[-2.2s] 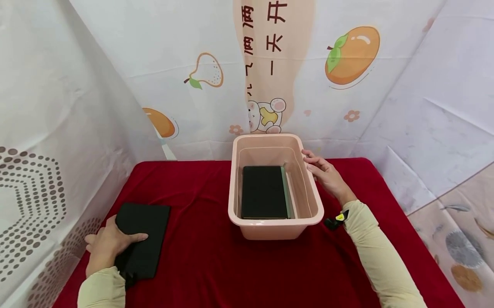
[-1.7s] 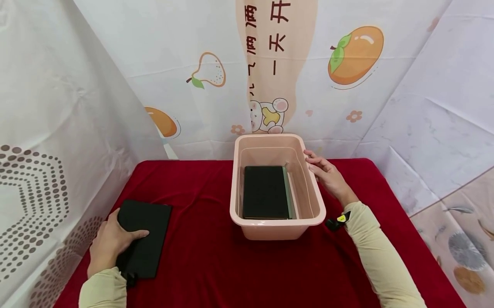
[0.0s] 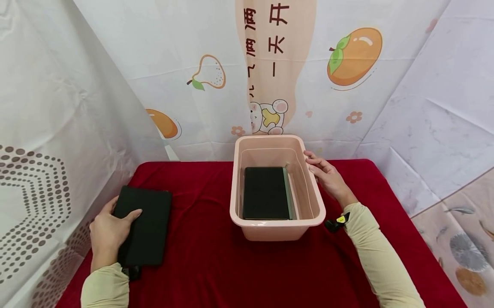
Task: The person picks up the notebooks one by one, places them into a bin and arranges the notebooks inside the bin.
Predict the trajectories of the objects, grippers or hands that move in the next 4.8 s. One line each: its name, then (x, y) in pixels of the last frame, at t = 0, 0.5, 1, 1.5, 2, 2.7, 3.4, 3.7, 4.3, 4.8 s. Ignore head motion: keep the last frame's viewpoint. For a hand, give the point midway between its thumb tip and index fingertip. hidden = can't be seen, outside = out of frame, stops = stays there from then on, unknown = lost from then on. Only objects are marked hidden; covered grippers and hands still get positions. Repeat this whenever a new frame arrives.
black notebook: (140, 226) (144, 214) (147, 207) (153, 199) (161, 191) (177, 177) (194, 163) (200, 157) (211, 150) (220, 147)
left hand: (122, 204) (122, 192) (123, 186) (128, 177) (138, 167) (154, 152) (172, 137) (178, 132) (189, 124) (198, 122)

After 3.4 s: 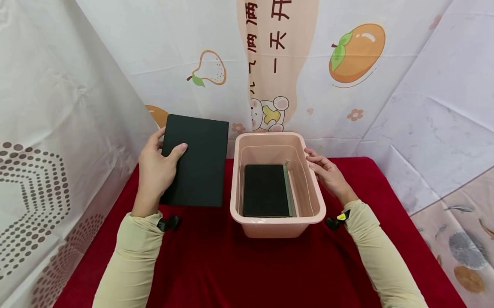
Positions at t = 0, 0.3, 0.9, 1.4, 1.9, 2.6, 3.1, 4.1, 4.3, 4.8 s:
black notebook: (194, 160) (200, 155) (212, 148) (221, 145) (233, 144) (249, 145) (259, 148) (267, 158) (269, 160) (273, 165)
left hand: (172, 133) (178, 129) (189, 121) (199, 119) (211, 118) (228, 119) (238, 122) (246, 132) (246, 133) (254, 139)

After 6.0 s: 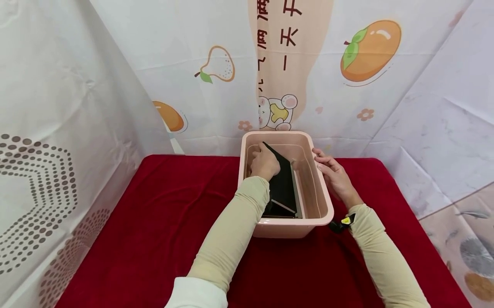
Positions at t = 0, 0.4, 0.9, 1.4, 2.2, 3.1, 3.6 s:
left hand: (266, 152) (265, 156) (263, 157) (263, 158) (262, 158) (279, 148) (271, 129)

